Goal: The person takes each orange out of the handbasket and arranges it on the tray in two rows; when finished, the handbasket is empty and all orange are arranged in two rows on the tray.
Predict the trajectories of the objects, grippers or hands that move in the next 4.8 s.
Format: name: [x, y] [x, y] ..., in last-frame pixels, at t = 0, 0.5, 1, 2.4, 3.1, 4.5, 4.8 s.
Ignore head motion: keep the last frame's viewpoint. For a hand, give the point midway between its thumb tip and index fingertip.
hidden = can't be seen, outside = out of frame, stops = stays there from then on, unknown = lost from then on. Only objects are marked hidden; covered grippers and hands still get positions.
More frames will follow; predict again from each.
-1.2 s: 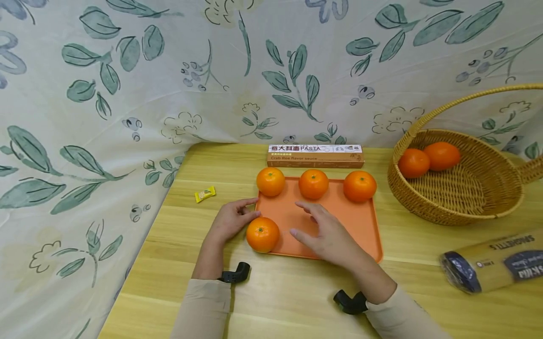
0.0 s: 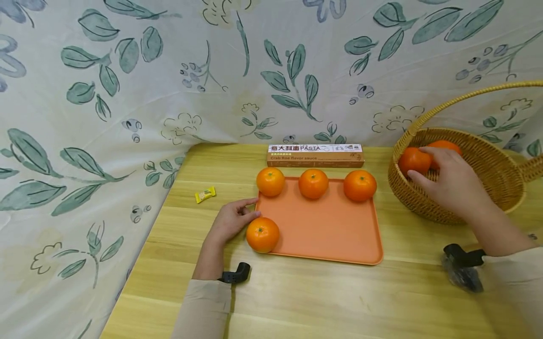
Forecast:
orange: [415, 162] [413, 161] [412, 161] [420, 164] [410, 193] [313, 236] [312, 239]
right hand: [420, 162] [418, 163] [413, 162] [425, 164] [412, 192] [315, 237] [315, 239]

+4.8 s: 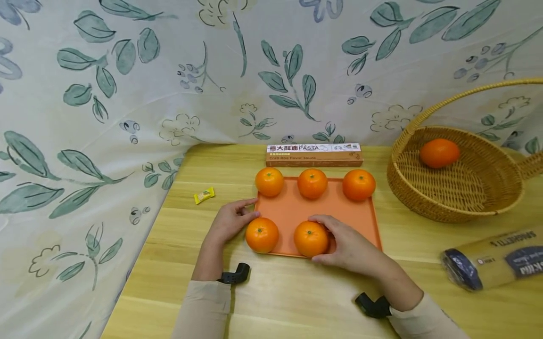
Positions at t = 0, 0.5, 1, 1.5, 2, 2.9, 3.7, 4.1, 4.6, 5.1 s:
orange: [440, 153] [440, 153] [440, 153] [440, 153] [440, 153] [441, 154] [437, 156] [443, 151] [439, 166] [403, 200]
right hand: [314, 240] [313, 238] [316, 233] [361, 203] [419, 176] [452, 148] [448, 149] [451, 148] [441, 164] [404, 200]

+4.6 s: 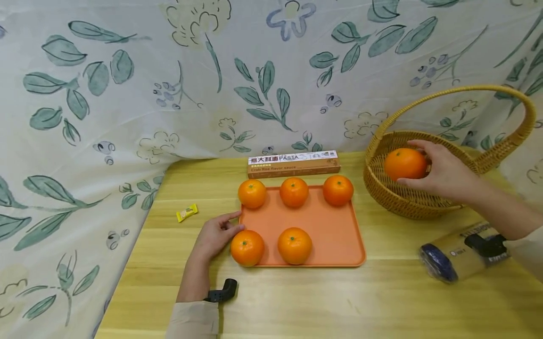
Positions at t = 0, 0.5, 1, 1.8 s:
orange: [406, 166] [376, 199] [359, 227] [346, 242]
right hand: [408, 164] [378, 199] [362, 228] [347, 245]

